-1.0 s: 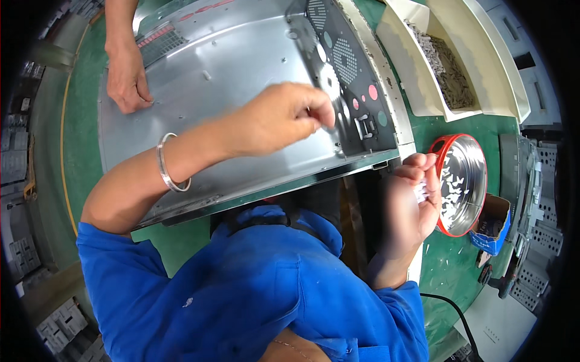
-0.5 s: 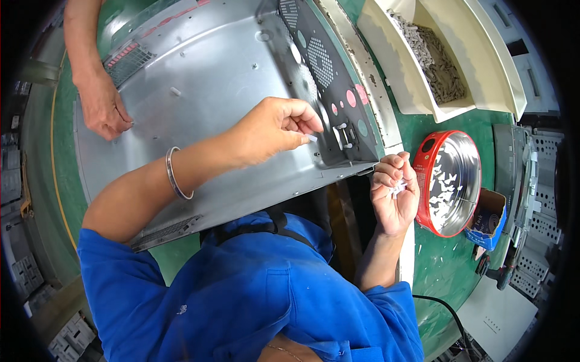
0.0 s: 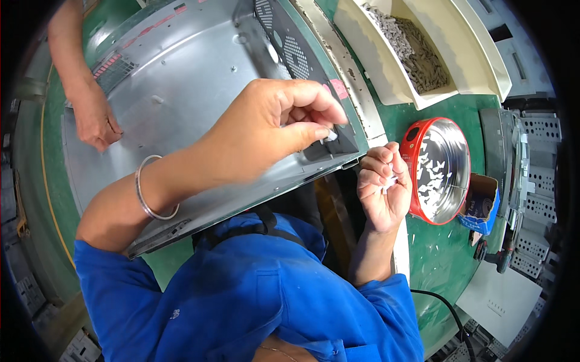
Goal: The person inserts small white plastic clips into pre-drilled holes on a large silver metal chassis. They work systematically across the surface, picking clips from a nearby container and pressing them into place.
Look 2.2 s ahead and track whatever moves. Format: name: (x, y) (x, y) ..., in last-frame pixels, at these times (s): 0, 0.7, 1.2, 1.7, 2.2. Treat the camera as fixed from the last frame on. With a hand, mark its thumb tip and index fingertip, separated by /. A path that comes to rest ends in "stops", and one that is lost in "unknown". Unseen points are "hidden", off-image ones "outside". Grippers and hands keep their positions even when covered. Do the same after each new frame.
small white plastic clip: (331, 136) (329, 163) (334, 161) hidden hidden
handful of white plastic clips: (390, 182) (387, 149) (383, 148) (381, 154) hidden
left hand: (322, 132)/(332, 124) (328, 151)/(323, 159) (338, 149)/(328, 156) (339, 155)/(329, 155) (376, 157)/(389, 142)
right hand: (401, 154)/(395, 149) (393, 130)/(390, 122) (389, 129)/(386, 121) (393, 132)/(386, 116) (415, 142)/(385, 110)

